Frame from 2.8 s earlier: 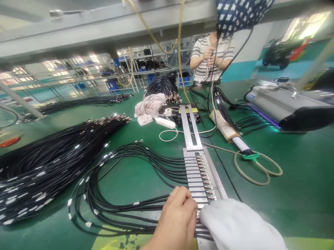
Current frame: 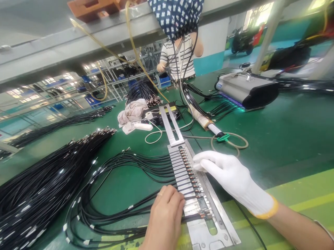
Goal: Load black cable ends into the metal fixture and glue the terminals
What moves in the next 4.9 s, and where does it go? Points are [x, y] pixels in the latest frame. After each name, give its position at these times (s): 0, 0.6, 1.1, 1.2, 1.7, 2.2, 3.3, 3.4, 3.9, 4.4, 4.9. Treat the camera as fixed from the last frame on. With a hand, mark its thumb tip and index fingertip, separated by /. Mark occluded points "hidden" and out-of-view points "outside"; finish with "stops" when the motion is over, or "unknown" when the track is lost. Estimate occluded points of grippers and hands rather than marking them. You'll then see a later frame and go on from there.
black cable with metal terminals: [138, 213] [142, 212] [145, 218] [146, 221] hidden hidden hidden hidden hidden hidden hidden
black cable with metal terminals: hidden hidden hidden hidden [131, 235] [134, 238] [139, 218] [139, 218] [140, 218] [141, 219] [144, 218]
left hand: [180, 198]/[185, 205] [183, 202]/[188, 208] [187, 210]/[194, 210] [188, 214]/[195, 210] [176, 217]/[186, 220] [176, 218]/[181, 229] [171, 210]/[180, 214] [170, 210]/[179, 214] [176, 208]/[184, 214] [177, 215]/[190, 212] [184, 225]/[193, 209]
right hand: [201, 161]/[193, 162] [202, 186]/[193, 191] [201, 214]/[198, 221] [203, 216]/[197, 220] [202, 172]/[197, 173] [199, 166]/[195, 166] [203, 166]/[194, 168] [203, 166]/[194, 168] [203, 168]/[194, 171] [199, 193]/[187, 175] [199, 193]/[184, 173]

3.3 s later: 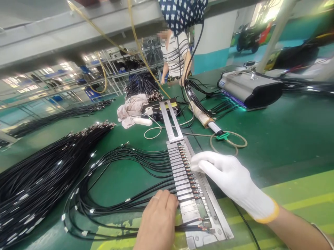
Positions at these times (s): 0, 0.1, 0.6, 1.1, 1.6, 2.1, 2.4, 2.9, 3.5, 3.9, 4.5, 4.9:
black cable with metal terminals: hidden hidden hidden hidden hidden [127, 232] [127, 232] [125, 226] [131, 214] [132, 216] [134, 218] [140, 218]
left hand: [167, 204]/[175, 209] [166, 204]/[174, 208] [172, 203]/[179, 208] [172, 209]/[185, 207] [179, 219]/[188, 204] [171, 224]/[179, 226] [174, 220]/[178, 228] [173, 207]/[177, 217] [174, 203]/[181, 207] [177, 204]/[182, 212] [176, 208]/[186, 213] [183, 228]/[190, 211]
right hand: [200, 163]/[191, 164] [200, 163]/[191, 164] [200, 165]/[191, 167] [195, 189]/[184, 171] [194, 189]/[181, 170] [193, 185]/[181, 169] [190, 183]/[180, 166] [191, 167]/[184, 160] [191, 169]/[184, 163] [193, 172]/[185, 166] [196, 196]/[185, 177] [195, 196]/[181, 180]

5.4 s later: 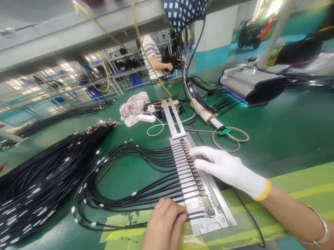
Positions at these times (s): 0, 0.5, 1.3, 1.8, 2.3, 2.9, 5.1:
black cable with metal terminals: [136, 224] [141, 207] [142, 208] [143, 206] [143, 208] [145, 205] hidden
left hand: [180, 214]/[186, 218] [178, 203]/[184, 210] [179, 204]/[186, 210] [179, 202]/[186, 207] [182, 202]/[187, 208] [184, 211]/[192, 211] unknown
right hand: [196, 160]/[189, 155] [196, 160]/[189, 156] [195, 162]/[188, 159] [195, 162]/[188, 159] [199, 177]/[188, 166] [196, 194]/[184, 175] [190, 198]/[185, 182]

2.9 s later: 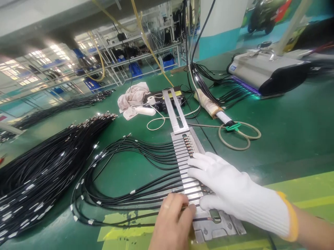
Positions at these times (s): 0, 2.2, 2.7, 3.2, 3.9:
glue dispenser syringe wrapped in tape: [214, 110] [214, 110] [214, 110] [214, 110] [214, 98]
right hand: [199, 194]/[187, 174] [192, 198]/[187, 181] [183, 179]/[182, 176] [219, 128]/[214, 116] [220, 119]/[219, 112]

